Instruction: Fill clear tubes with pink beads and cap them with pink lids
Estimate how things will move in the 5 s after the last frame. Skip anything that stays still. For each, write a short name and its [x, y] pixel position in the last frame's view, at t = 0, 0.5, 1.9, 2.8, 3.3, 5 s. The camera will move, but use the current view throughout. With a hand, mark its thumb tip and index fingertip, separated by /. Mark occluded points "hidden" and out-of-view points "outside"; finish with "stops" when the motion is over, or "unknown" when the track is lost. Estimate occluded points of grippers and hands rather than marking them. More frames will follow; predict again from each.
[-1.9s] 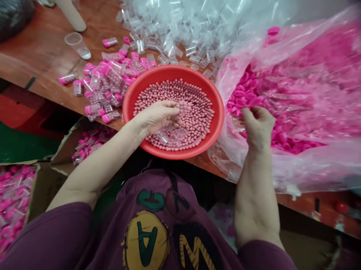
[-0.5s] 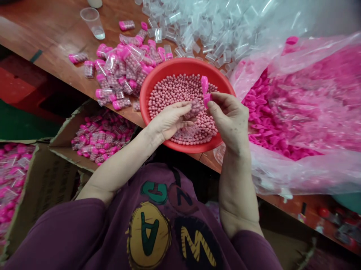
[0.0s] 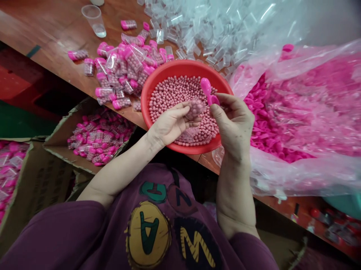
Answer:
clear tube of pink beads: [195, 110] [192, 110] [196, 113] [193, 114] [197, 115] [137, 31]
pink flip-top lid: [210, 94] [200, 100] [201, 102] [197, 102] [206, 108] [144, 29]
left hand: [192, 106]/[196, 102] [192, 106]/[194, 103] [197, 110]/[199, 108] [194, 108]/[195, 104] [198, 110]/[200, 111] [146, 37]/[165, 35]
right hand: [211, 101]/[212, 94] [209, 107]/[203, 105] [205, 106]/[205, 103] [187, 124]/[200, 100] unknown

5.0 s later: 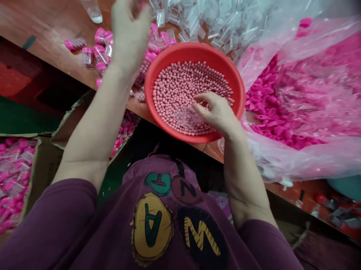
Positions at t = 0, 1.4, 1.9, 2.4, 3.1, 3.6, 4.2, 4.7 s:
clear tube of pink beads: [137, 9] [137, 51] stops
pink flip-top lid: [144, 6] [127, 44] stops
clear tube of pink beads: [202, 105] [226, 99] [212, 102] [204, 106] [201, 111] [204, 105] [201, 107] [204, 115]
pink flip-top lid: hidden hidden hidden hidden [209, 98] [209, 94] [207, 97] [213, 109]
left hand: [148, 15]/[169, 11] [219, 107]/[221, 107] [215, 104]/[216, 99] [208, 90]/[212, 103] [214, 90]/[206, 110] [215, 100]/[209, 105] [208, 103]/[208, 106] [218, 114]/[210, 118]
right hand: [193, 106]/[192, 101] [258, 119]/[251, 115] [247, 109]/[249, 107] unknown

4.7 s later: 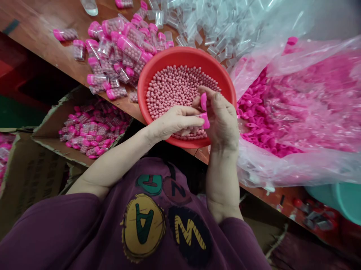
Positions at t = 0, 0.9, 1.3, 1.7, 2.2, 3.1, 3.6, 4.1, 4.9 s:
clear tube of pink beads: [195, 121] [194, 114] [197, 115] [196, 119] [198, 122] [191, 112] [193, 115] hidden hidden
pink flip-top lid: [205, 116] [201, 106] [205, 109] [204, 112] [208, 115] [196, 105] [198, 108] hidden hidden
clear tube of pink beads: hidden hidden hidden hidden hidden hidden hidden [188, 123] [194, 93]
left hand: [208, 122]/[201, 125] [201, 116]/[199, 109] [213, 104]/[200, 119] [217, 108]/[198, 122] [218, 112]/[201, 125] [197, 111]/[199, 115] [206, 109]/[201, 114] [173, 69]/[178, 60] [198, 98]/[199, 98]
right hand: [217, 95]/[201, 89] [188, 122]/[202, 95] [209, 109]/[203, 99] [205, 113]/[200, 105] [207, 116]/[203, 108] [186, 118]/[193, 97] [183, 118]/[192, 96] [189, 125]/[187, 122] [227, 104]/[221, 95]

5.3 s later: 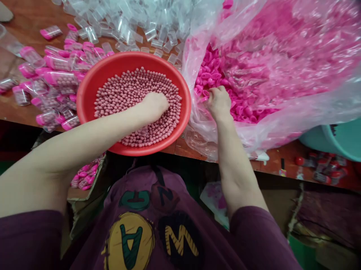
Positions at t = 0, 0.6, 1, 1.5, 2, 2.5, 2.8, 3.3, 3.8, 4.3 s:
clear tube of pink beads: [147, 95] [158, 96] [143, 105] [141, 105] [141, 99] [133, 100] [136, 113] [140, 105] [144, 104] [146, 107]
pink flip-top lid: hidden hidden [161, 71] [141, 88] [138, 88] [131, 90] [147, 104] [143, 92] [144, 92] [148, 95]
left hand: [161, 109]/[162, 112] [158, 101]/[159, 95] [141, 109]/[139, 99] [142, 111]/[143, 105] [142, 98]/[144, 97] [140, 97]/[136, 96] [145, 110]/[142, 111] [137, 91]/[137, 98] [146, 102]/[145, 109] [138, 89]/[137, 108]
right hand: [209, 94]/[205, 92] [206, 90]/[211, 88] [148, 85]/[164, 84] [138, 91]/[141, 89] [137, 96]/[133, 93] [139, 104]/[126, 96] [134, 75]/[131, 76] [130, 116]/[133, 78] [134, 113]/[130, 81] [131, 113]/[137, 89]

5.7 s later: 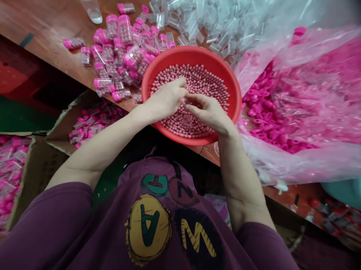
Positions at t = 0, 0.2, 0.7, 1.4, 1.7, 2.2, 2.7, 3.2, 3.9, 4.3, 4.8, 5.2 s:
clear tube of pink beads: hidden [193, 100] [188, 80] [199, 100] [195, 102] [192, 98] [193, 92] [190, 94] [196, 90] [193, 90] stops
left hand: [185, 98]/[190, 95] [175, 82]/[179, 77] [184, 85]/[185, 77] [199, 98]/[206, 98] [195, 101]/[200, 104] [194, 95]/[198, 95] [201, 84]/[200, 86] [196, 88]/[196, 86] [199, 91]/[203, 89] [197, 88]/[200, 87] stops
right hand: [184, 104]/[181, 97] [191, 102]/[189, 102] [183, 91]/[185, 84] [199, 108]/[202, 92] [192, 110]/[200, 98] [201, 98]/[207, 98] [269, 113]/[267, 111] [245, 119]/[243, 120] [202, 84]/[202, 84] [199, 85]/[198, 84] stops

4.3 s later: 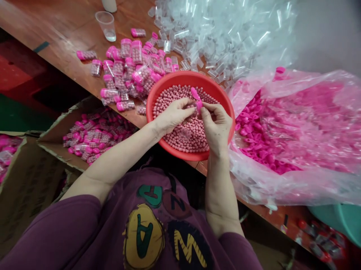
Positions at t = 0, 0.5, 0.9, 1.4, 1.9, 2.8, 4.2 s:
clear tube of pink beads: [193, 110] [194, 109] [192, 109] [195, 108] [195, 109] [201, 125] [123, 57]
pink flip-top lid: [198, 101] [199, 101] [197, 100] [200, 101] [199, 101] [215, 121] [118, 47]
left hand: [197, 108]/[199, 108] [196, 108]/[199, 108] [195, 107]/[198, 107] [198, 112]/[200, 106] [201, 115]/[199, 108] [213, 134]/[209, 126] [173, 86]/[174, 76]
right hand: [199, 106]/[198, 105] [201, 108]/[198, 105] [200, 107]/[197, 103] [204, 107]/[200, 105] [206, 104]/[201, 103] unknown

